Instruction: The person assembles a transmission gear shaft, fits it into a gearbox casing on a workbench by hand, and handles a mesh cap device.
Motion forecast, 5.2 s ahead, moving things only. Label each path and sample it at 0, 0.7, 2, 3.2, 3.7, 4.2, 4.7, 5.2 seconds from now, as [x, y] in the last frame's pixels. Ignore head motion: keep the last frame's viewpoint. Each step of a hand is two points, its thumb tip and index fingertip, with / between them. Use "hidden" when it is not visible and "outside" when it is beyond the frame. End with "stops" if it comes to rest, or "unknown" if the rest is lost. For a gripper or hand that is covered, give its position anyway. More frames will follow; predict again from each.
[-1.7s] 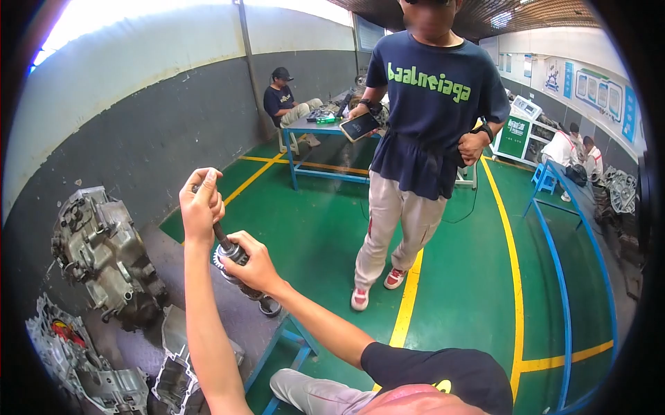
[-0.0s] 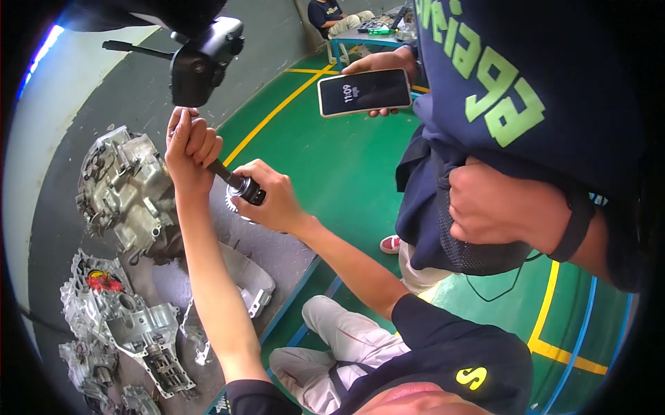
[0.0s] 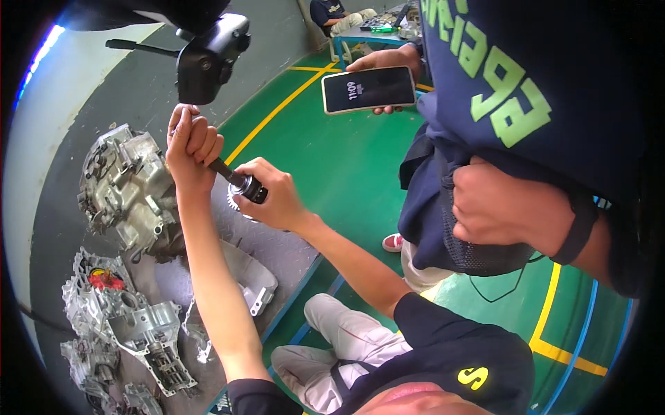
steel transmission gear shaft: [248, 192] [246, 188] [256, 190] [266, 190] stops
left hand: [181, 113]/[193, 112] [181, 109]/[195, 106] [193, 97]/[204, 95] [210, 84]/[221, 83] [206, 87]/[218, 85] [199, 92]/[215, 91] [195, 95]/[214, 95] [196, 95]/[214, 96]
right hand: [238, 197]/[240, 173] [236, 195]/[240, 172] [244, 195]/[247, 161] [297, 239]/[305, 208] [293, 239]/[298, 206] [298, 238]/[289, 208] unknown

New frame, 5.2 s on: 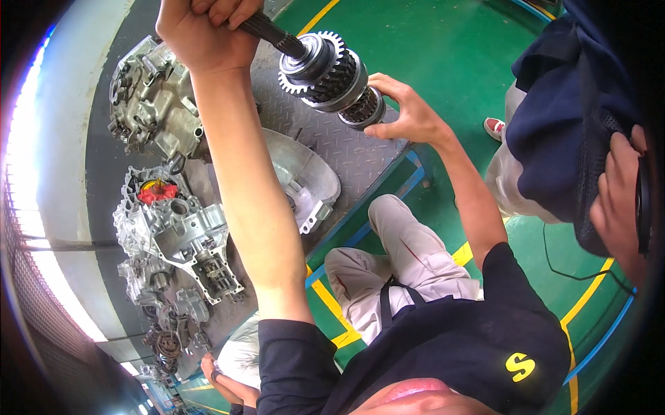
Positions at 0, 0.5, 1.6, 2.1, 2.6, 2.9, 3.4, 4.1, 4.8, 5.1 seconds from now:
steel transmission gear shaft: [325, 75] [328, 73] [322, 96] [349, 108] [223, 205] [215, 250] [232, 244] [243, 233] [244, 233] [249, 227]
left hand: outside outside [141, 19]/[164, 8] [198, 5]/outside [116, 234]/[128, 257] [148, 285]/[163, 293] [195, 276]/[206, 277] [205, 267]/[216, 269] [212, 264]/[223, 265] [214, 257]/[225, 257]
right hand: [371, 132]/[359, 91] [370, 129]/[359, 88] [349, 144]/[342, 88] [365, 151]/[364, 93] [297, 200]/[272, 152] [263, 233]/[243, 194] [259, 227]/[246, 196] [270, 218]/[257, 170] [268, 218]/[251, 174] [275, 209]/[258, 164]

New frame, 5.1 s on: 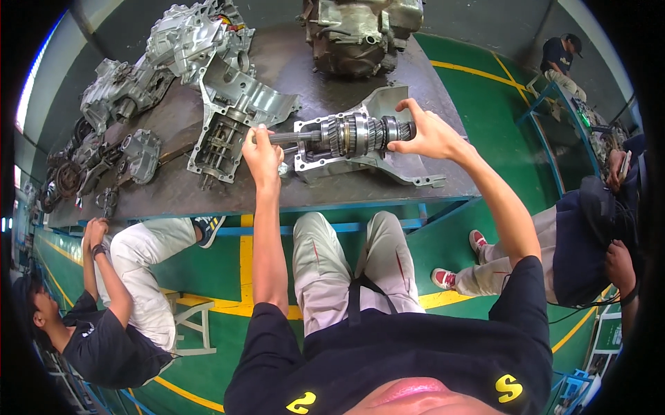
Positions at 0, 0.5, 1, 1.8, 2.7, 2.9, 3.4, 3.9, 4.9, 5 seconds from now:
steel transmission gear shaft: [343, 136] [346, 136] [346, 135] [360, 127] [354, 131] [354, 131] [352, 129] [471, 117] [430, 105] [399, 116]
left hand: [260, 126]/[269, 137] [264, 132]/[272, 141] [273, 135]/[281, 143] [280, 125]/[288, 133] [269, 106]/[276, 115] [268, 105]/[274, 114] [270, 88]/[271, 99] [509, 23]/[488, 21] [393, 78]/[402, 53] [348, 109]/[365, 85]
right hand: [396, 147]/[404, 109] [394, 142]/[402, 108] [399, 143]/[400, 108] [437, 132]/[440, 123] [421, 151]/[428, 149] [417, 151]/[430, 150] [401, 150]/[407, 162] [469, 156]/[449, 165] [464, 139]/[455, 146] [446, 143]/[449, 152]

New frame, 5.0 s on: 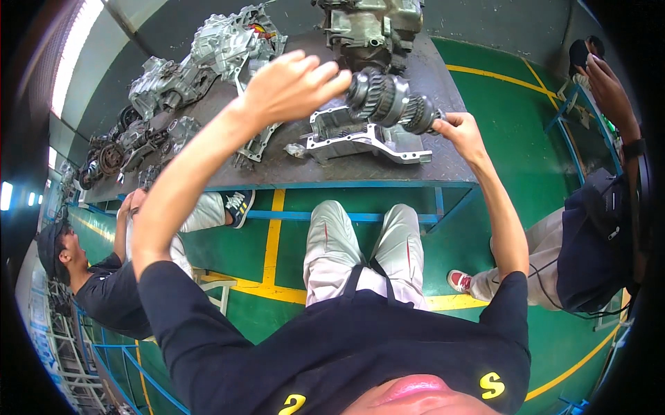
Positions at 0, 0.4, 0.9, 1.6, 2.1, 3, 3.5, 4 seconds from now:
steel transmission gear shaft: [378, 99] [338, 117] [331, 120] [337, 125] [336, 129] [337, 129] stops
left hand: [328, 92]/[339, 74] [305, 131]/[306, 114] [305, 133]/[303, 119] [312, 135]/[312, 124] [310, 138]/[308, 126] [312, 140]/[311, 130] [313, 138]/[314, 129] [313, 137]/[319, 129]
right hand: [430, 123]/[438, 134] [392, 95]/[413, 116] [374, 82]/[390, 97] [372, 90]/[402, 102] [368, 96]/[397, 91] [368, 98]/[392, 94] [371, 102]/[396, 104] [369, 103]/[387, 111]

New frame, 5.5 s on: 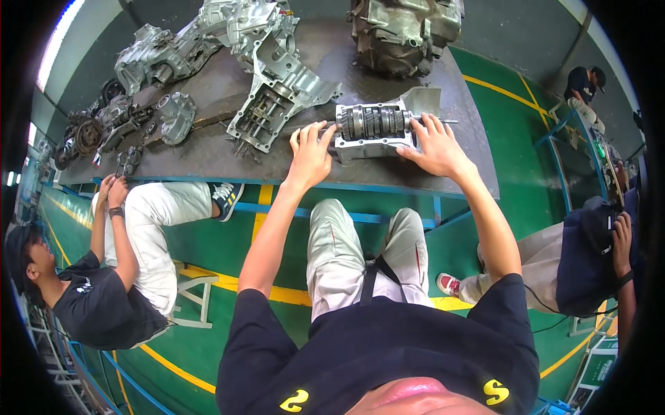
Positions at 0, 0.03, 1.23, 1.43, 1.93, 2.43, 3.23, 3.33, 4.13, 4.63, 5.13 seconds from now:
left hand: [325, 152]/[333, 125] [325, 150]/[333, 124] [334, 114]/[334, 109] [335, 112]/[336, 106] [335, 106]/[334, 101] [332, 99]/[328, 102] [311, 92]/[306, 89] [268, 97]/[262, 91] [233, 111]/[234, 115] [244, 112]/[240, 113] [246, 110]/[243, 110]
right hand: [403, 150]/[419, 117] [404, 148]/[420, 116] [417, 111]/[427, 125] [418, 111]/[431, 126] [414, 111]/[425, 130] [412, 110]/[424, 127] [424, 101]/[434, 103] stops

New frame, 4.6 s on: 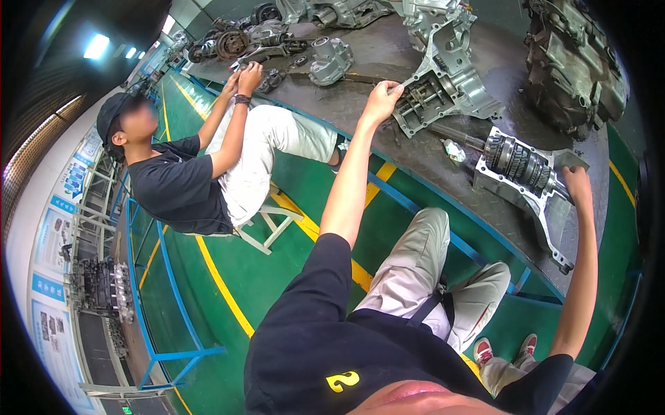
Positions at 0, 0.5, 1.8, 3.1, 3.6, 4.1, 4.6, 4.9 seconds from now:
left hand: [401, 87]/[397, 86] [404, 86]/[400, 84] [295, 103]/[287, 100] [295, 104]/[301, 105] [289, 110]/[296, 114] [291, 114]/[297, 117] [294, 113]/[299, 115] [289, 124]/[296, 119]

